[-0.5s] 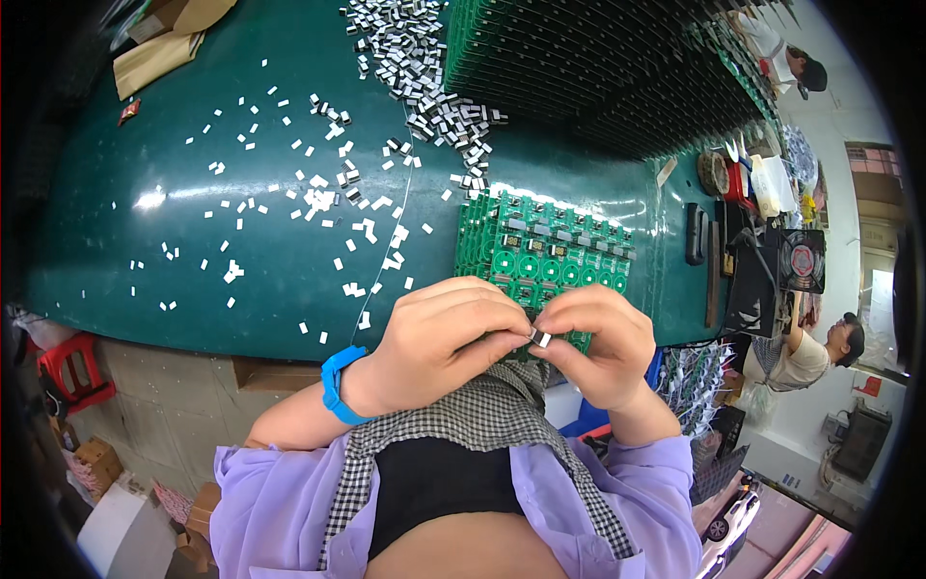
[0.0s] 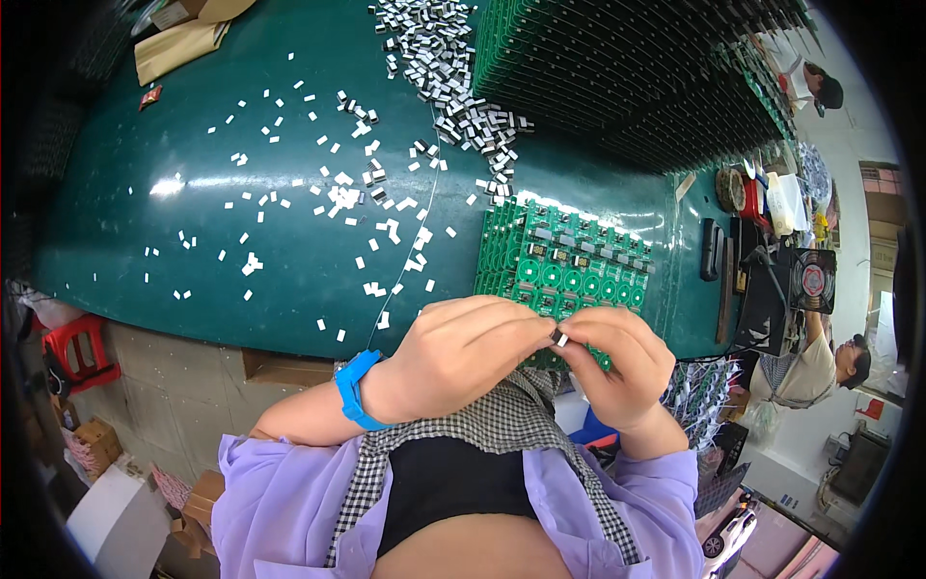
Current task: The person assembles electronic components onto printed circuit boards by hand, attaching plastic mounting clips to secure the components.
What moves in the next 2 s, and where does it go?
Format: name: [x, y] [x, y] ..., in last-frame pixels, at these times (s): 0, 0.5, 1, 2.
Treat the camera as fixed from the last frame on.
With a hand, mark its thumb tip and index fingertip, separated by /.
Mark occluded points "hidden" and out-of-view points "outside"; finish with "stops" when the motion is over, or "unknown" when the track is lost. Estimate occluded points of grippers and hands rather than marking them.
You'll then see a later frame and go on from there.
small black-and-white clip: [558, 337] [603, 267] [598, 265] hidden
small black-and-white clip: [378, 194] [397, 200] [415, 206] [550, 341]
left hand: [533, 344]/[545, 323] [378, 207]/[384, 184] [398, 212]/[404, 196] [487, 308]/[501, 287]
right hand: [556, 343]/[566, 328] [612, 277]/[614, 264] [605, 276]/[608, 263] [521, 348]/[545, 328]

